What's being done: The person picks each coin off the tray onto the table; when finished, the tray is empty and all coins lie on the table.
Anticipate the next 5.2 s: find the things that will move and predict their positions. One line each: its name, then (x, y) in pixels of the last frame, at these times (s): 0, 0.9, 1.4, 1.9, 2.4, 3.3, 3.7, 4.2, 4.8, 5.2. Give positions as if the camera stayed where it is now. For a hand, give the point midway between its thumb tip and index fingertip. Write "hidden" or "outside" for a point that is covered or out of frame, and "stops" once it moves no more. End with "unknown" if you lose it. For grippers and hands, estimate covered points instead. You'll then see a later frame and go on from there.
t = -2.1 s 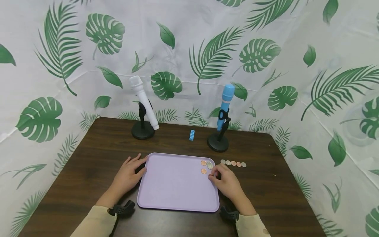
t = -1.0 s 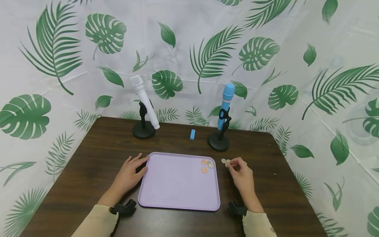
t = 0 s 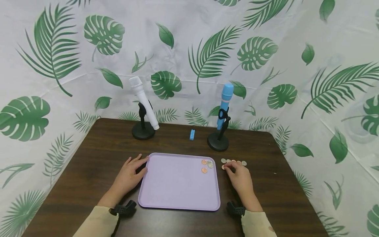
silver coin: (210, 166) (210, 166) (210, 166) (211, 171) (210, 176) (224, 165) (229, 163) (229, 167) stops
right hand: (226, 167) (223, 166) (214, 171) (213, 174) (211, 177) (225, 164) (233, 162) (234, 165) stops

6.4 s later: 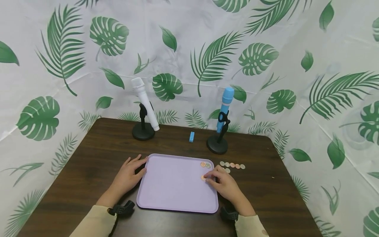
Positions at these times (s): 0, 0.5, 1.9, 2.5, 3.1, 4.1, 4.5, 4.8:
copper coin: (204, 177) (205, 180) (232, 166) (233, 171) stops
right hand: (207, 179) (207, 180) (234, 166) (239, 168) (238, 171) (241, 169) (230, 166) (214, 171)

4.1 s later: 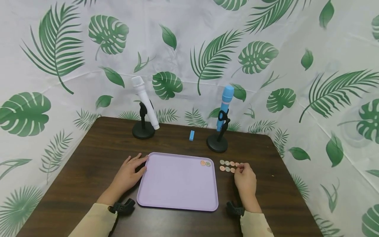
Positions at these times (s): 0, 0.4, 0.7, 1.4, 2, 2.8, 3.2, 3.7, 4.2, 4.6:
silver coin: (208, 164) (208, 164) (208, 164) (209, 171) (209, 176) (230, 163) (242, 168) (238, 170) stops
right hand: (240, 168) (230, 164) (214, 170) (210, 175) (210, 178) (233, 163) (246, 167) (244, 170) stops

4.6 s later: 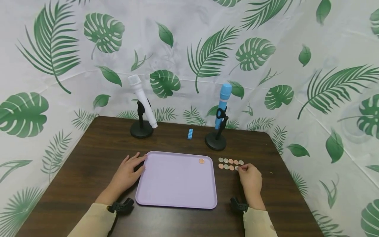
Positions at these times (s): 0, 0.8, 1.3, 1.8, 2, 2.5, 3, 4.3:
copper coin: (201, 161) (201, 161) (201, 163) (199, 177) (200, 177) (199, 180) (200, 183) (243, 170)
right hand: (242, 169) (238, 161) (205, 164) (201, 174) (203, 173) (202, 179) (203, 182) (246, 170)

